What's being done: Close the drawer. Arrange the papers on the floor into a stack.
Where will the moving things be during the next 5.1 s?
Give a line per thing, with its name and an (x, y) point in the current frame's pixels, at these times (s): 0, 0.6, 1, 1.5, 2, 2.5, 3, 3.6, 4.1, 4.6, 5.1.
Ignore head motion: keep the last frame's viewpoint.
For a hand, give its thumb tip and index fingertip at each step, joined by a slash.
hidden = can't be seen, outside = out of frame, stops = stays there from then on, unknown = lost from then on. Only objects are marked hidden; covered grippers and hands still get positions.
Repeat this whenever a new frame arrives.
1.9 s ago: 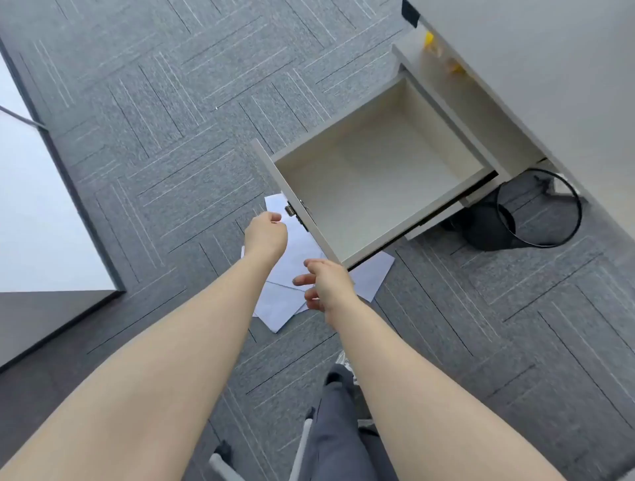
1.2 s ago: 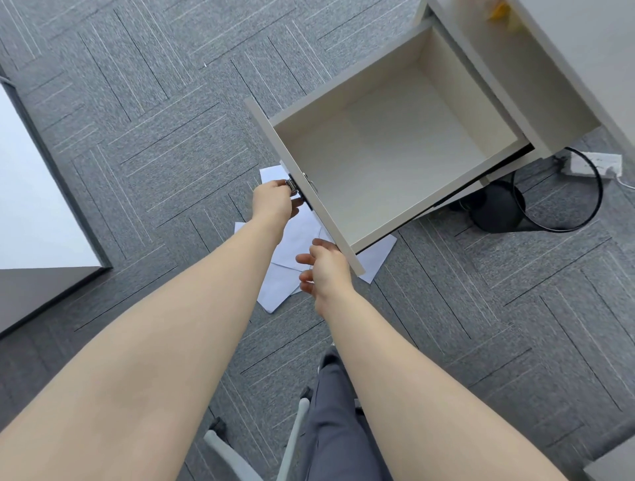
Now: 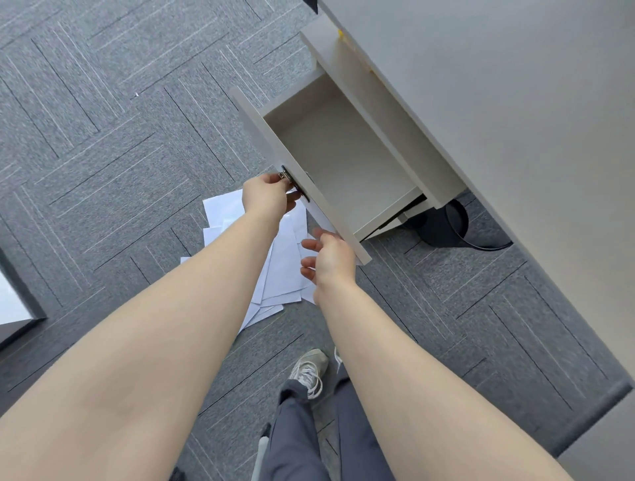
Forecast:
grey cabinet drawer: (332, 167) (349, 147) (356, 140) (363, 137) (361, 137) (362, 144) (362, 144) (362, 144) (362, 144) (362, 144) hidden
small metal key: (284, 177) (329, 144) (342, 134) (349, 130) (348, 129) (350, 130) (352, 128) (350, 129) (350, 129) (350, 129) hidden
left hand: (285, 182)/(288, 177) (331, 150)/(329, 145) (345, 140)/(344, 137) (350, 141)/(353, 132) (350, 139)/(346, 130) (350, 132)/(338, 133) (344, 131)/(338, 135) (346, 137)/(338, 143) (246, 216)/(253, 223) (172, 325)/(184, 330) (191, 334)/(198, 336)
right hand: (323, 241)/(313, 232) (368, 206)/(359, 197) (389, 196)/(374, 188) (396, 191)/(380, 184) (396, 188)/(380, 180) (397, 185)/(379, 181) (392, 179)/(373, 177) (383, 177)/(369, 172) (311, 209)/(300, 204) (236, 280)/(229, 278) (241, 302)/(239, 299)

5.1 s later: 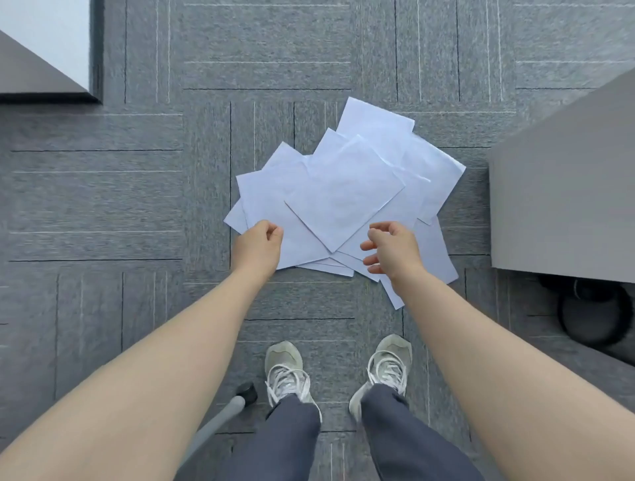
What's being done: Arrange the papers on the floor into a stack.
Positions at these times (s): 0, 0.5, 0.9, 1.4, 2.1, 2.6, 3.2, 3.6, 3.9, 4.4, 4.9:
stack of white papers: (344, 193) (344, 193) (348, 192) (348, 194) (291, 216) (314, 203) (379, 215) (369, 216) (318, 196) (274, 204) (262, 203)
white paper sheet: (273, 208) (273, 208) (273, 208) (273, 208) (249, 225) hidden hidden hidden hidden hidden hidden
white paper sheet: (397, 210) (397, 210) (397, 210) (397, 210) (397, 210) (397, 210) (380, 220) hidden hidden hidden hidden
white paper sheet: (329, 147) (329, 147) (329, 147) (329, 147) (329, 147) (329, 147) (329, 147) (329, 147) (329, 147) (343, 186) (339, 214)
left hand: (277, 228)/(279, 237) (299, 214)/(295, 208) (310, 200)/(299, 184) (311, 203)/(302, 206) (260, 225)/(241, 220) (286, 213)/(283, 215) (349, 212)/(348, 209) (349, 217)/(347, 210) (303, 210)/(303, 201) (260, 219)/(255, 209) (248, 218)/(245, 209)
right hand: (374, 234)/(370, 229) (362, 225)/(360, 224) (365, 222)/(365, 223) (353, 214)/(357, 215) (312, 219)/(314, 212) (334, 209)/(334, 211) (404, 230)/(399, 228) (391, 232)/(391, 226) (380, 213)/(384, 212) (346, 208)/(355, 213) (364, 227)/(364, 226)

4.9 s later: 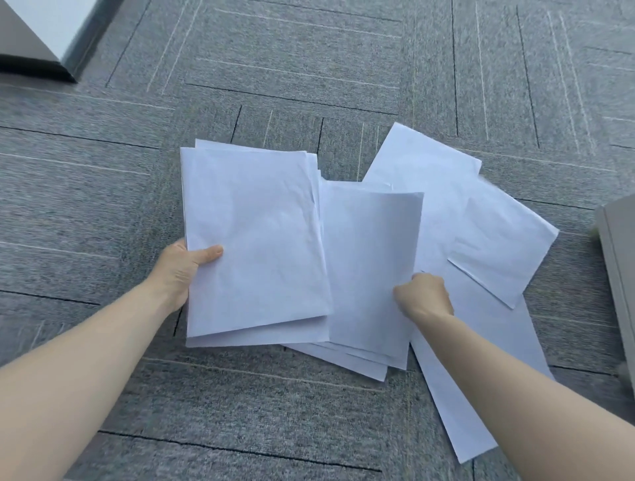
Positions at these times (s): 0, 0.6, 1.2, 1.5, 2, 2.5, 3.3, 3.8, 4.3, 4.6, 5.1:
stack of white papers: (255, 241) (253, 252) (242, 259) (238, 255) (236, 264) (269, 297) (281, 279) (282, 274) (286, 282) (293, 274) (266, 265)
white paper sheet: (369, 268) (363, 268) (386, 221) (413, 192) (476, 167) (457, 182) (395, 245) (429, 212) (326, 245) (297, 268) hidden
white paper sheet: (240, 239) (240, 239) (313, 189) (315, 177) (344, 154) (294, 169) (282, 275) (284, 268) (251, 279) hidden hidden
white paper sheet: (352, 363) (352, 363) (352, 363) (352, 363) (352, 363) (352, 363) (352, 363) (352, 363) (352, 363) (352, 363) (367, 274)
left hand: (225, 250)/(224, 236) (223, 263)/(221, 248) (211, 266)/(209, 255) (207, 265)/(203, 255) (201, 269)/(198, 261) (226, 266)/(236, 261) (253, 279)/(254, 268) (245, 280)/(247, 269) (244, 262)/(255, 269) (257, 265)/(260, 268) (232, 282)/(232, 267)
right hand: (409, 294)/(407, 294) (410, 291)/(409, 278) (453, 232)/(441, 236) (479, 219)/(468, 226) (505, 220)/(507, 217) (481, 226)/(481, 219) (450, 250)/(440, 247) (493, 230)/(482, 240) (380, 253)/(372, 246) (352, 274)/(342, 269) (393, 272)/(429, 275)

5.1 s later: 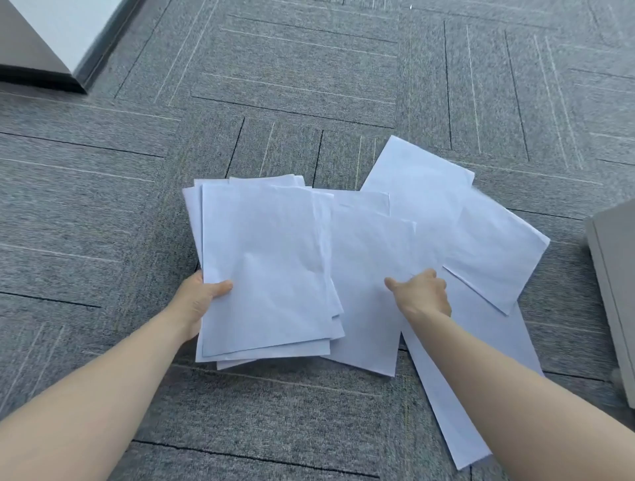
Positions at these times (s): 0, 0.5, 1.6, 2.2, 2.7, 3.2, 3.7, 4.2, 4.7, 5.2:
stack of white papers: (266, 270) (259, 269) (268, 270) (292, 286) (301, 282) (297, 266) (296, 268) (293, 277) (291, 278) (292, 271)
white paper sheet: (365, 278) (361, 274) (455, 183) (349, 282) (311, 285) (314, 262) (315, 265) (308, 277) hidden hidden
white paper sheet: (417, 193) (417, 193) (417, 193) (417, 193) (417, 193) (418, 201) (423, 197) (391, 186) (300, 260) (295, 264)
left hand: (233, 287)/(233, 272) (226, 286)/(224, 273) (237, 284)/(234, 270) (258, 275)/(265, 273) (268, 293)/(266, 277) (262, 283)/(262, 268) (260, 288)/(259, 272) (259, 291)/(257, 277) (242, 256)/(261, 268) (258, 287)/(257, 272)
right hand: (391, 278)/(425, 281) (396, 274)/(397, 282) (494, 204)/(496, 220) (380, 266)/(376, 261) (377, 262)/(374, 278) (395, 279)/(400, 243) (435, 261)/(421, 255) (393, 267)/(380, 261) (344, 328)/(331, 326) (351, 289)/(347, 283)

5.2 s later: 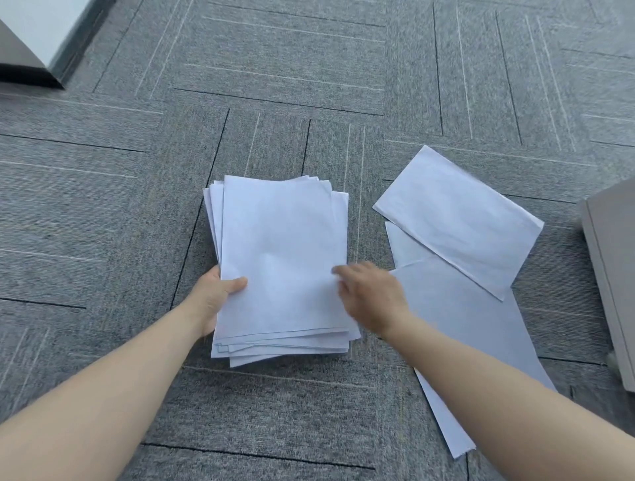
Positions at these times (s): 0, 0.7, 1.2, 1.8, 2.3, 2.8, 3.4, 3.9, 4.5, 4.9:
stack of white papers: (282, 265) (299, 265) (295, 258) (294, 263) (290, 267) (294, 269) (296, 269) (301, 269) stops
white paper sheet: (280, 256) (303, 253) hidden hidden hidden hidden hidden hidden hidden hidden
white paper sheet: (459, 220) (461, 215) (460, 250) (456, 296) (461, 296) (460, 293) (456, 295) stops
white paper sheet: (468, 339) (468, 339) (468, 339) (468, 339) (468, 339) (468, 339) (489, 412) (483, 414) (485, 415) (492, 411)
left hand: (247, 282)/(246, 267) (262, 283)/(262, 268) (262, 275)/(263, 261) (260, 279)/(262, 266) (256, 282)/(256, 268) (260, 283)/(261, 270) (259, 284)/(259, 268) (263, 283)/(266, 270) stops
right hand: (341, 281)/(338, 275) (447, 256)/(443, 228) (441, 278)/(429, 276) (398, 327)/(414, 293) (422, 316)/(417, 304) (416, 311)/(411, 301) (414, 305)/(409, 295) (402, 319)/(405, 307) (405, 319)/(411, 307) (412, 319)/(410, 310)

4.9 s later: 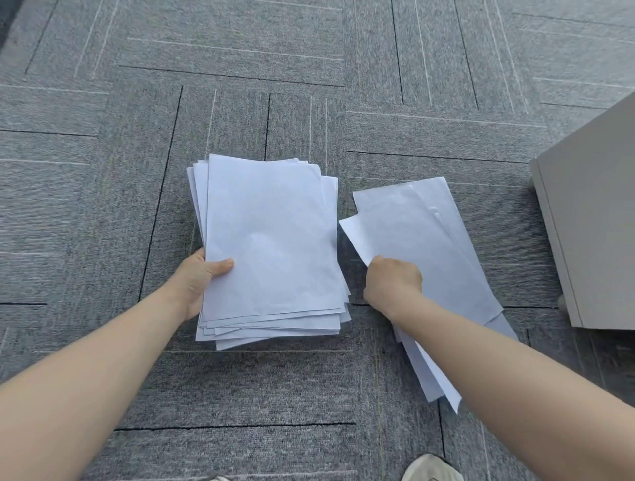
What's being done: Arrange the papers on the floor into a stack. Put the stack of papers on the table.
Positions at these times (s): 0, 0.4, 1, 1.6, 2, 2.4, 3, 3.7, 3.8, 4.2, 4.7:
stack of white papers: (271, 245) (271, 244) (271, 247) (278, 250) (264, 256) (284, 263) (282, 227) (300, 190) (300, 170) outside hidden
white paper sheet: (419, 258) (433, 241) (421, 244) (360, 223) (307, 235) (282, 235) (271, 205) hidden hidden hidden hidden
white paper sheet: (442, 342) (442, 319) (430, 334) (376, 313) (316, 330) (303, 339) (306, 313) (336, 289) (340, 282) (479, 188) hidden
left hand: (235, 262)/(235, 249) (235, 262)/(235, 247) (237, 264)/(236, 248) (246, 266)/(245, 252) (248, 240)/(250, 245) (260, 268)/(253, 249) (237, 237)/(238, 230) (255, 207)/(251, 201) (256, 188)/(250, 183) outside unknown
right hand: (382, 283)/(380, 275) (402, 238)/(401, 231) (368, 255)/(385, 229) (334, 216)/(329, 199) (277, 236)/(270, 230) (256, 232)/(252, 239) (336, 197)/(343, 205) (358, 185)/(348, 176) (372, 170)/(362, 163) outside unknown

